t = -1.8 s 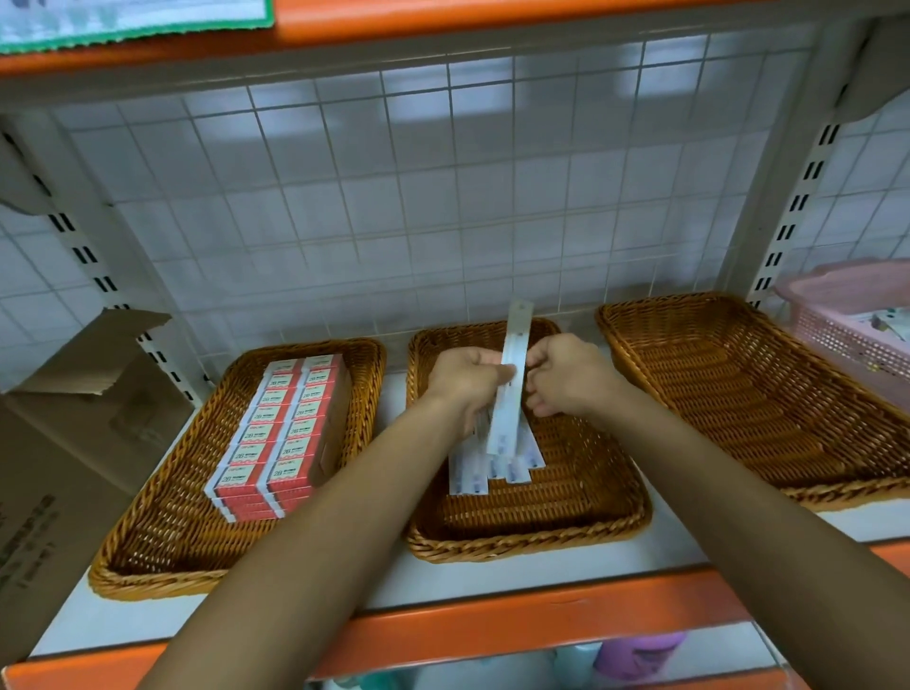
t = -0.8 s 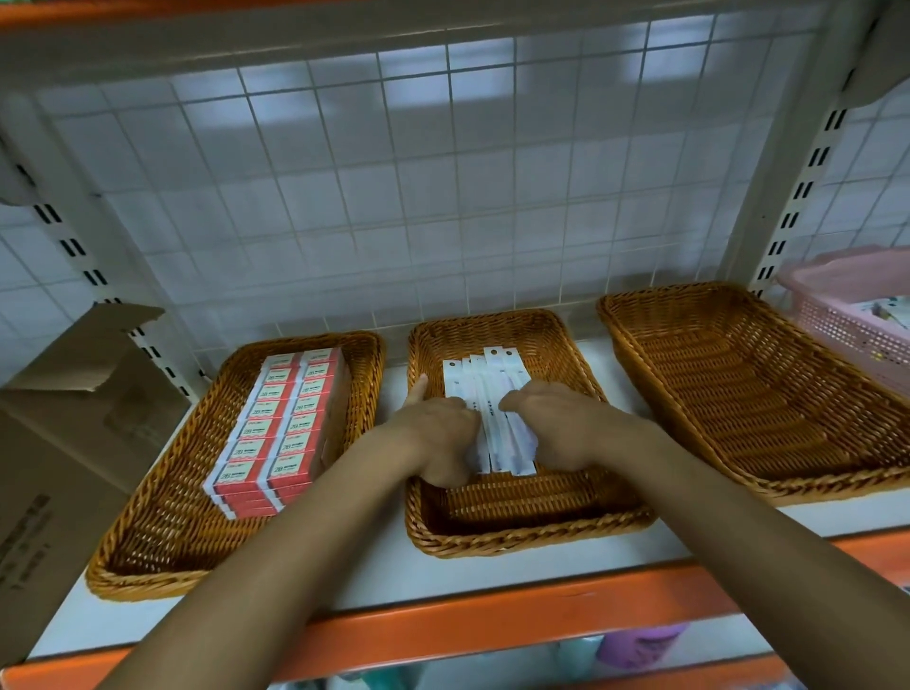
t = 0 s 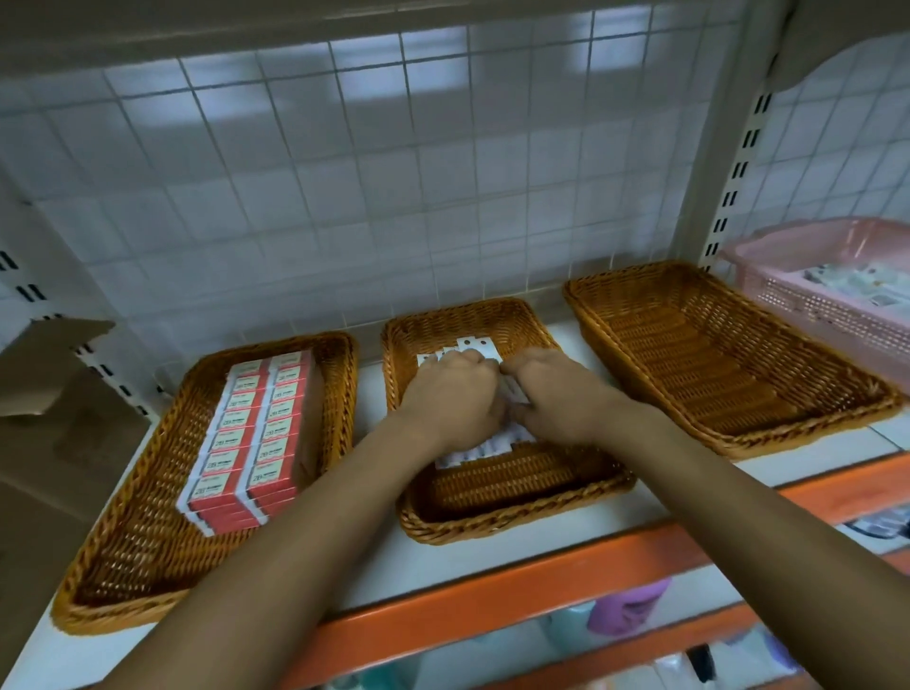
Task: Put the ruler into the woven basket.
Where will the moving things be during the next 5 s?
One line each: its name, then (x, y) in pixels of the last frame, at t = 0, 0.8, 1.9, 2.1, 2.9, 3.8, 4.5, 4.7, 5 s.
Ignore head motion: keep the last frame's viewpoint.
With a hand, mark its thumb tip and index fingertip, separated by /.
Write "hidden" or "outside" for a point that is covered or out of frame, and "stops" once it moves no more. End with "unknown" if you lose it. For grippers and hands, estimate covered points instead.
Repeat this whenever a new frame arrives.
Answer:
bunch of sleeved rulers: hidden hidden (844, 276) (856, 268) (774, 300) (458, 391) (460, 388) (452, 377) (442, 376)
ruler in white sleeve: hidden hidden outside (843, 312) (842, 211) (532, 354) (528, 387) hidden hidden
ruler in white sleeve: hidden hidden hidden hidden (767, 369) (465, 447) (471, 444) (487, 444) (479, 437)
left hand: (506, 392)/(493, 369) (905, 281)/(865, 267) (855, 289)/(845, 287) (875, 277)/(879, 267) (802, 239)/(831, 240) (465, 343)/(480, 346) (458, 359)/(470, 351) (447, 353)/(458, 350) (441, 351)/(441, 345)
right hand: (501, 396)/(499, 377) (895, 292)/(888, 265) outside outside (877, 250)/(887, 263) (549, 360)/(549, 355) (532, 361)/(519, 350) (489, 362)/(472, 345) (474, 369)/(453, 349)

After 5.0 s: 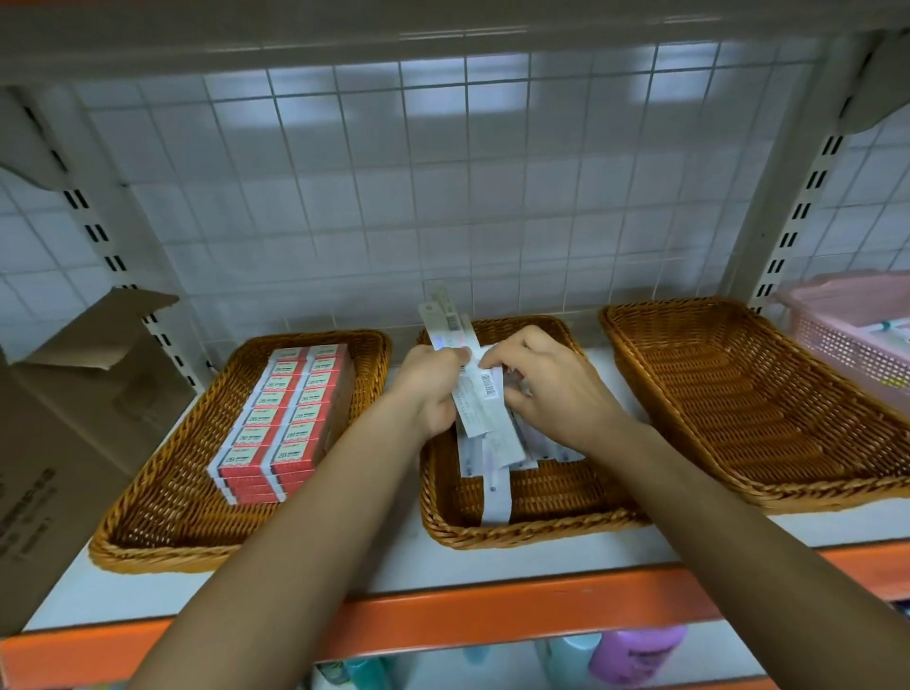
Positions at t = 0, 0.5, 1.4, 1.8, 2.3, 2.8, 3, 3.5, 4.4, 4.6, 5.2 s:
bunch of sleeved rulers: (466, 384) (412, 365) (429, 389) (428, 372) (421, 377) (431, 380) (435, 376) (439, 372) (491, 370) (505, 366) hidden
ruler in white sleeve: (495, 448) (497, 374) hidden hidden hidden hidden hidden hidden hidden hidden hidden
ruler in white sleeve: hidden hidden (444, 403) (461, 402) (511, 373) (489, 407) (494, 416) hidden hidden hidden hidden
ruler in white sleeve: hidden hidden hidden hidden hidden hidden hidden (504, 344) (555, 344) (562, 335) (570, 329)
left hand: (468, 359)/(469, 354) (413, 346)/(428, 340) (429, 361)/(431, 352) (440, 367)/(447, 359) (429, 367)/(430, 351) (437, 361)/(440, 352) (444, 362)/(447, 352) (449, 347)/(457, 344) (485, 370)/(501, 369) (511, 370)/(506, 379) (525, 334)/(548, 323)
right hand: (498, 380)/(479, 358) (546, 359)/(545, 357) (474, 404)/(465, 420) (464, 362)/(450, 375) (502, 349)/(501, 355) (490, 391)/(486, 388) (493, 393)/(493, 394) (513, 356)/(499, 355) (552, 348)/(539, 335) (518, 354)/(542, 322) (551, 323)/(564, 348)

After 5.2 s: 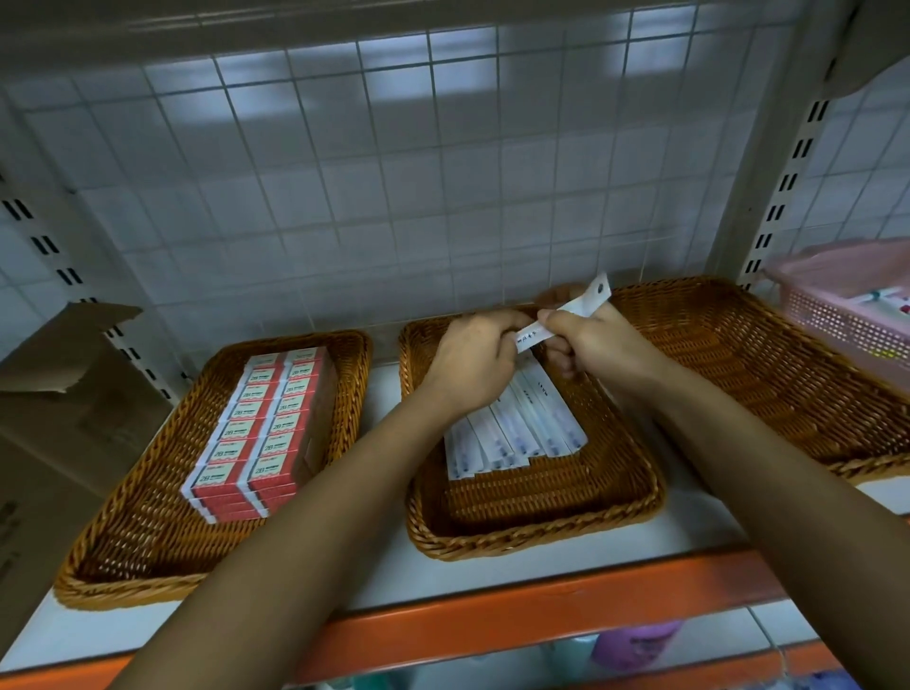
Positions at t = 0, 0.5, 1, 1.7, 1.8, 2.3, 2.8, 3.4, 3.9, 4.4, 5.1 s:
ruler in white sleeve: (555, 320) (526, 376) hidden hidden hidden hidden hidden hidden hidden hidden hidden
left hand: (508, 328)/(531, 314) (525, 378)/(512, 365) (584, 318)/(578, 302) outside outside outside outside outside outside outside outside
right hand: (535, 315)/(549, 341) (546, 334)/(534, 319) (602, 333)/(588, 317) outside outside outside outside outside outside outside outside

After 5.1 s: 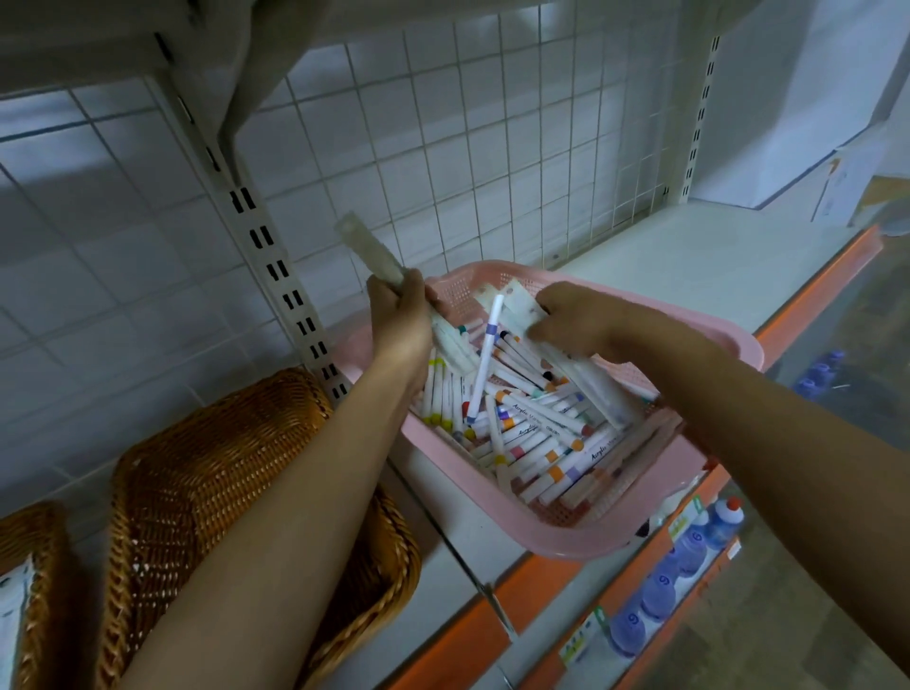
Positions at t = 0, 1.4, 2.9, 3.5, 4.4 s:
bunch of sleeved rulers: (409, 296) (139, 482) outside outside outside
few sleeved rulers: (569, 356) (194, 500) outside hidden hidden
left hand: (412, 272)/(413, 276) (145, 407)/(186, 394) outside outside outside
right hand: (533, 330)/(532, 334) (146, 450)/(164, 424) (3, 675)/(3, 651) outside outside

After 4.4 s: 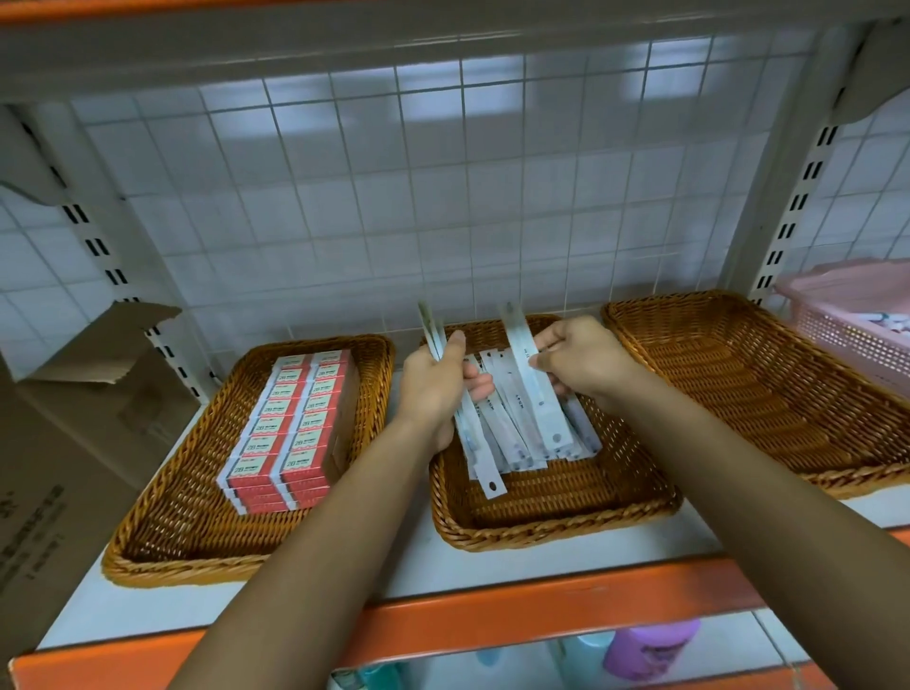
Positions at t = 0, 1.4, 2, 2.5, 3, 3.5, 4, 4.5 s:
bunch of sleeved rulers: (461, 398) (462, 392) (469, 392) (468, 394) (470, 394) (472, 393) stops
ruler in white sleeve: hidden hidden hidden hidden hidden hidden (490, 403) (509, 379)
left hand: (460, 333)/(467, 348) (487, 353)/(480, 338) (495, 358)/(498, 353) (494, 357)/(497, 352) (496, 358)/(497, 351) (477, 359)/(479, 348) (478, 353)/(486, 349) (481, 346)/(492, 350)
right hand: (531, 359)/(528, 354) (557, 383)/(551, 391) (562, 384)/(550, 377) (562, 374)/(551, 361) (559, 367)/(554, 352) (565, 388)/(551, 382) (511, 363)/(499, 365) (509, 350)/(516, 292)

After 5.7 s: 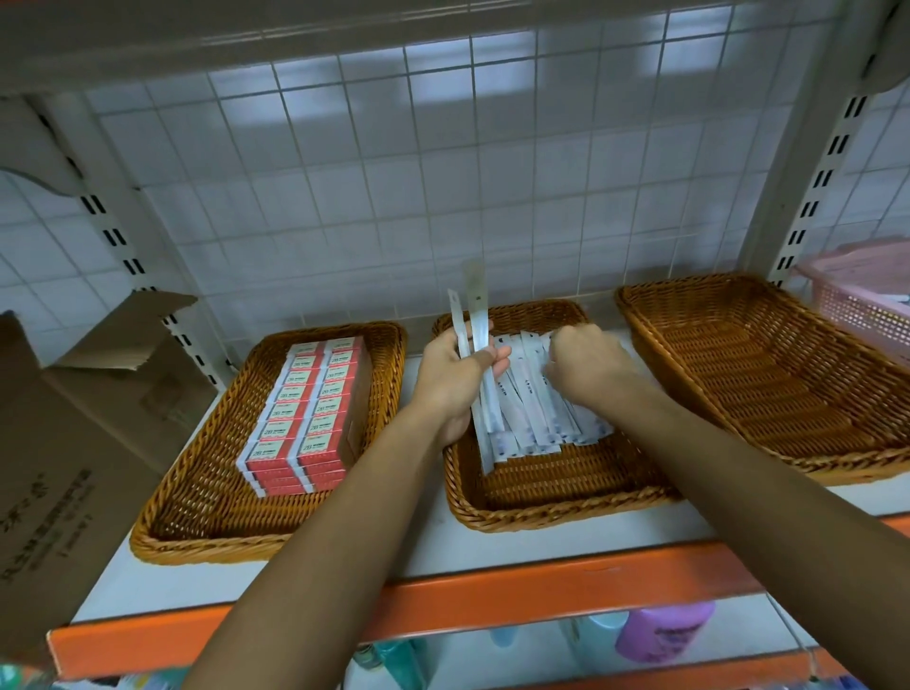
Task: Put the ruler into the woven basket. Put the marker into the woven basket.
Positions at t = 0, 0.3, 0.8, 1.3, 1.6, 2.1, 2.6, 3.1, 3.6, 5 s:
bunch of sleeved rulers: (476, 370) (471, 373) (478, 375) (495, 370) (493, 396) (491, 397) (491, 397) (493, 387) (488, 380) hidden
ruler in white sleeve: hidden (487, 356) (557, 370) hidden hidden hidden hidden hidden hidden hidden
left hand: (495, 350)/(495, 331) (488, 332)/(498, 333) (469, 306)/(517, 325) (497, 355)/(496, 331) (492, 379)/(491, 340) (466, 377)/(477, 373) (457, 380)/(473, 353) (504, 427)/(500, 398) (513, 444)/(510, 393) (893, 307)/(857, 276)
right hand: (550, 359)/(559, 360) (478, 384)/(490, 356) (561, 388)/(564, 374) (545, 396)/(516, 363) (537, 414)/(516, 373) (481, 414)/(486, 405) (508, 399)/(501, 375) (509, 411)/(495, 388) (540, 445)/(507, 390) (882, 310)/(860, 277)

